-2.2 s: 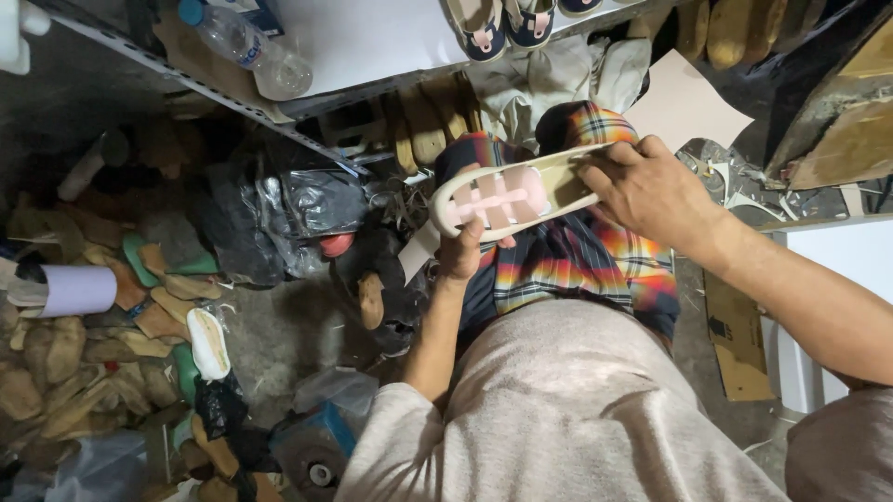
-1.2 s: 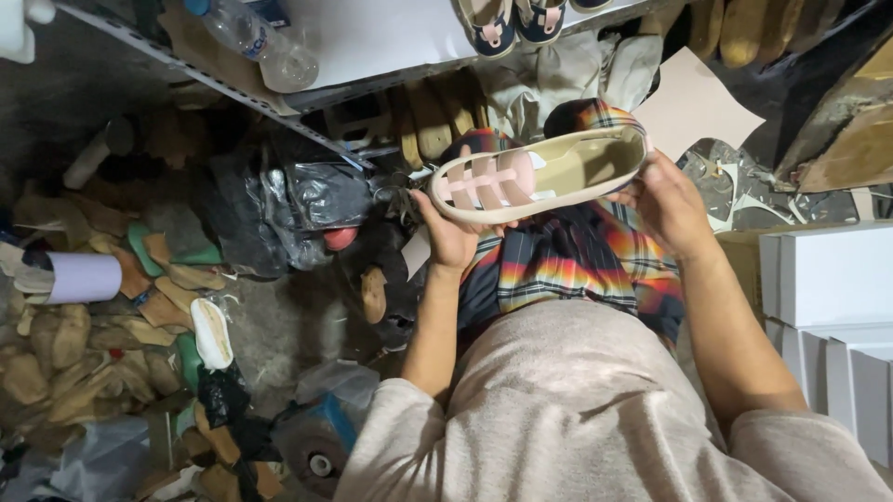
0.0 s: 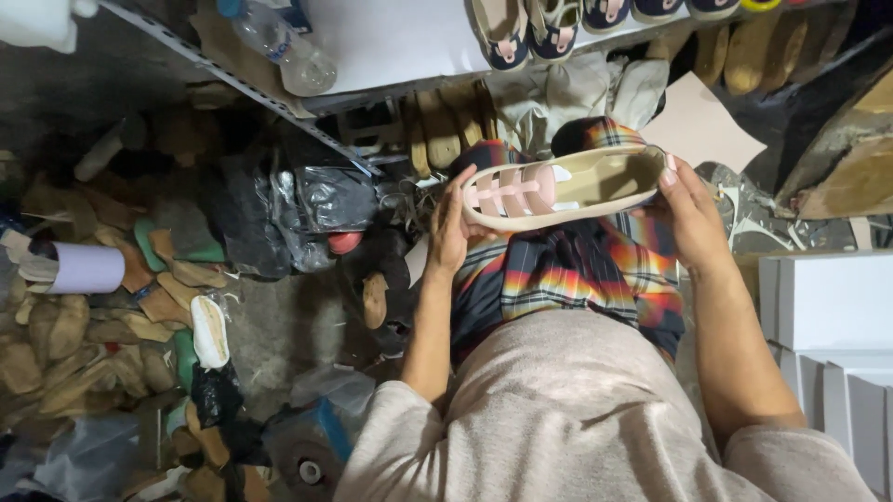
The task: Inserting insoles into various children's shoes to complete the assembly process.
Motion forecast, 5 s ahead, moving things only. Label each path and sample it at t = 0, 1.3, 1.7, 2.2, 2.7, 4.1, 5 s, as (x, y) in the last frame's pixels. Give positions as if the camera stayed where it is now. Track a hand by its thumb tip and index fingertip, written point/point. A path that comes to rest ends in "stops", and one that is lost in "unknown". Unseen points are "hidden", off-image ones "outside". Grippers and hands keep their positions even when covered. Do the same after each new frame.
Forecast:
cream shoe with pink straps and navy heel: (565, 188) (556, 175) (555, 172) (553, 172) (556, 175) (573, 177) (583, 180)
left hand: (455, 190)/(470, 167) (454, 194)/(463, 165) (448, 187)/(455, 170) (444, 187)/(456, 182) (449, 187)/(455, 177) (495, 213)/(484, 175) (508, 232)/(492, 181)
right hand: (671, 171)/(657, 149) (659, 196)/(653, 155) (658, 187)/(657, 152) (650, 191)/(651, 159) (652, 195)/(655, 157) (669, 190)/(651, 145) (673, 191)/(659, 145)

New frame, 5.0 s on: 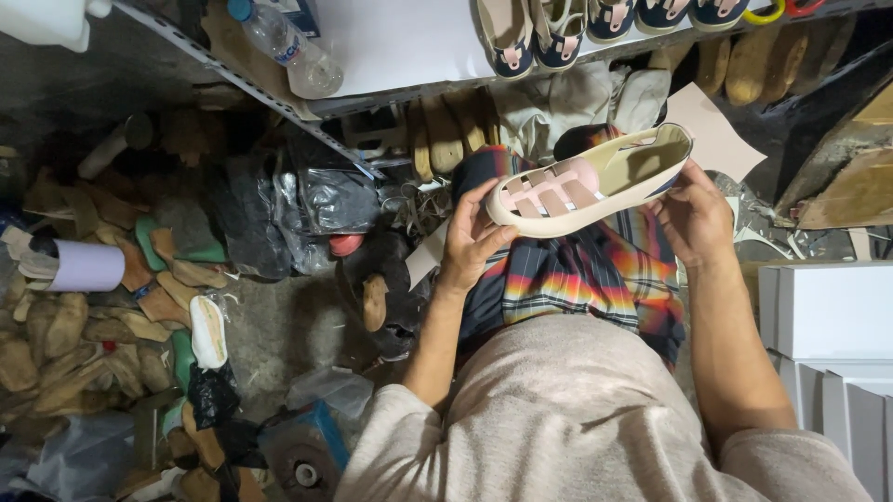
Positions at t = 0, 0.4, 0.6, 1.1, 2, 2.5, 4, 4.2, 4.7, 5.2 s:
cream shoe with pink straps and navy heel: (589, 184) (589, 182) (589, 182) (592, 175) (595, 178) (604, 177) (608, 184) (610, 178) (605, 166) (619, 145)
left hand: (513, 235)/(498, 183) (511, 234)/(497, 181) (509, 233)/(494, 180) (502, 214)/(495, 169) (495, 188)/(515, 178) (520, 186)/(522, 170) (521, 185)/(533, 176) (521, 178)/(536, 175) (502, 175)/(540, 175) (541, 200)/(566, 187)
right hand: (677, 197)/(664, 150) (675, 196)/(662, 150) (675, 195)/(665, 148) (681, 180)/(682, 134) (728, 169)/(728, 130) (618, 183)/(613, 173) (610, 169)/(613, 170) (611, 164)/(617, 164) (745, 130)/(742, 101) (694, 86)/(657, 100)

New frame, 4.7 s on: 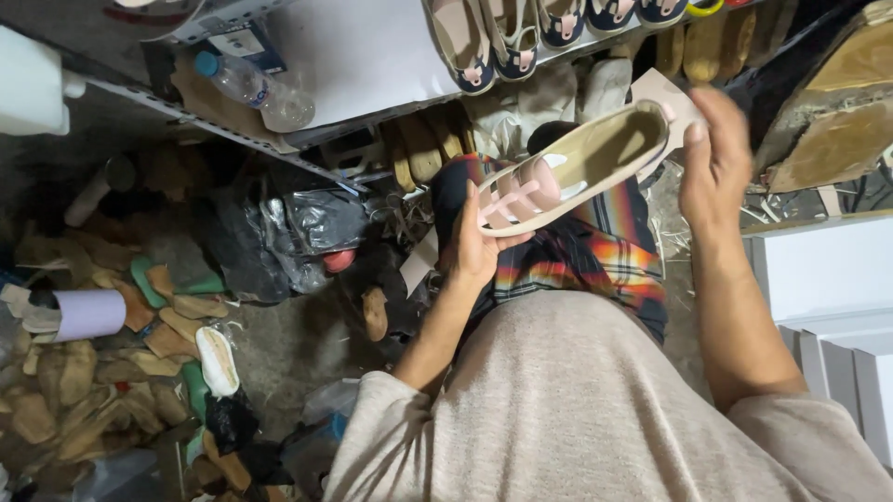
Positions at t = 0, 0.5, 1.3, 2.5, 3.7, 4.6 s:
cream shoe with pink straps and navy heel: (569, 170) (581, 148) (581, 155) (586, 159) (558, 165) (546, 166)
left hand: (469, 190)/(509, 183) (510, 210)/(535, 193) (557, 238)/(535, 191) (537, 236)/(515, 184) (447, 181)/(452, 153) (438, 174)/(444, 157)
right hand: (693, 128)/(688, 100) (646, 83)/(615, 98) (626, 80)/(601, 95) (667, 106)/(639, 97) (661, 150)/(650, 124) (656, 177)/(644, 113)

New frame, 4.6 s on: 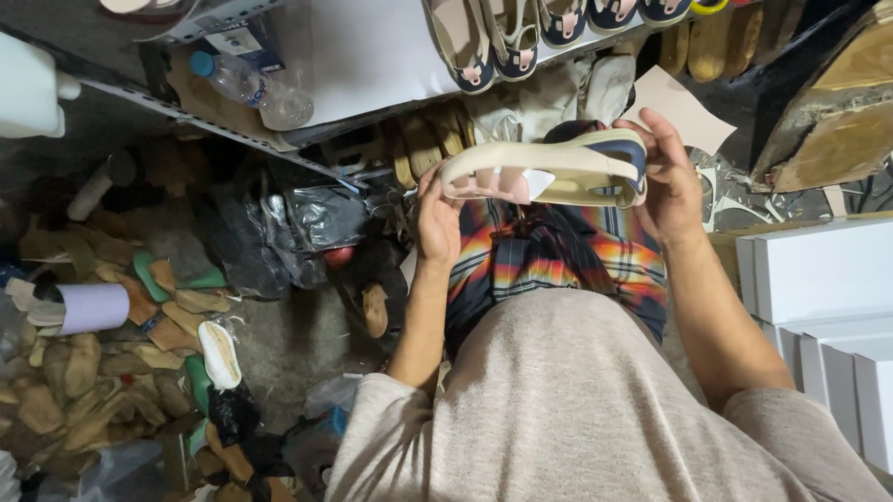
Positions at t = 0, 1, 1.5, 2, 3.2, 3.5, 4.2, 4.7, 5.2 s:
cream shoe with pink straps and navy heel: (544, 167) (528, 183) (526, 180) (520, 176) (525, 152) (529, 155) (533, 167) stops
left hand: (435, 176)/(441, 158) (494, 124)/(504, 133) (475, 118)/(481, 129) (463, 105)/(473, 115) (491, 150)/(470, 125) (521, 185)/(495, 145) (511, 166)/(497, 151) (505, 164)/(486, 150) (478, 127)/(496, 137)
right hand: (655, 179)/(643, 114) (574, 229)/(577, 191) (575, 224)/(576, 187) (576, 226)/(575, 188) (555, 219)/(555, 186) (558, 204)/(559, 185) (568, 169)/(568, 162) (559, 171)/(558, 156) (563, 183)/(558, 163)

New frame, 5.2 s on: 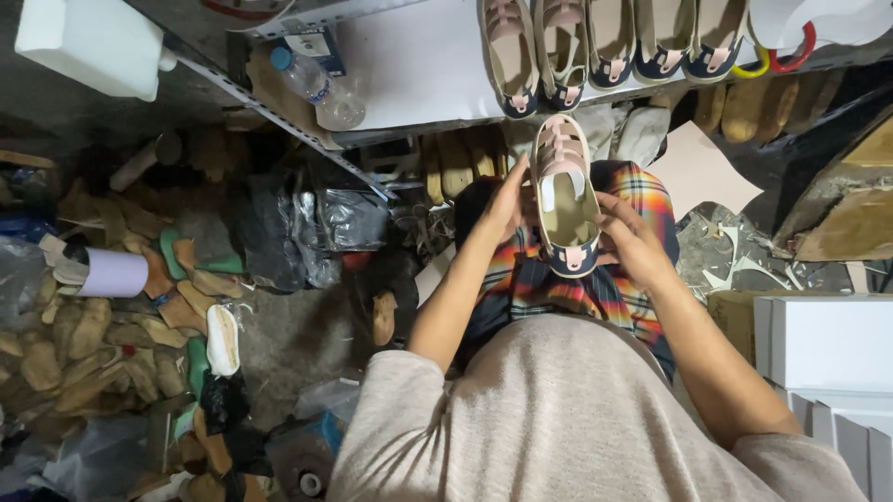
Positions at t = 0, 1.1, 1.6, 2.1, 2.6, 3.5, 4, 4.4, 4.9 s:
cream shoe with pink straps and navy heel: (565, 195) (565, 199) (568, 207) (569, 211) (569, 215) (563, 219) (560, 219) (567, 224) (558, 223)
left hand: (524, 154)/(536, 168) (543, 147)/(552, 167) (543, 158)/(541, 180) (545, 163)/(543, 186) (548, 166)/(535, 185) (574, 246)/(536, 192) (527, 183)/(569, 201) (535, 182)/(571, 191) (537, 212)/(548, 187)
right hand: (598, 218)/(594, 199) (599, 222)/(586, 196) (595, 225)/(587, 205) (600, 220)/(598, 210) (595, 223)/(596, 218) (600, 219)/(580, 215) (588, 227)/(581, 224) (581, 210)/(572, 216) (597, 223)/(579, 223)

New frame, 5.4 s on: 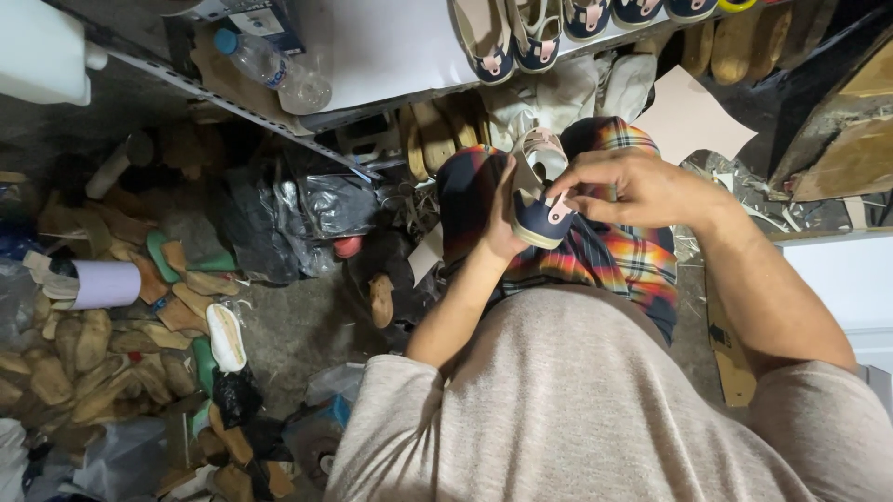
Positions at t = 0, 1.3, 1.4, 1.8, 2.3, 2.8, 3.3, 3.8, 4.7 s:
cream shoe with pink straps and navy heel: (540, 188) (538, 186) (537, 185) (537, 181) (537, 180) (529, 151) (542, 146) (543, 152) (486, 130)
left hand: (554, 211)/(520, 161) (508, 150)/(551, 159) (507, 147)/(549, 157) (519, 163)/(533, 152) (504, 139)/(541, 152) (487, 144)/(509, 134) (437, 163)/(481, 140) (438, 167)/(478, 144) (497, 167)/(475, 157)
right hand: (576, 205)/(557, 197) (562, 215)/(552, 212) (560, 211)/(552, 208) (552, 198)/(538, 189) (548, 205)/(535, 169) (629, 162)/(597, 154) (639, 155)/(621, 128) (639, 162)/(624, 120) (530, 199)/(535, 182)

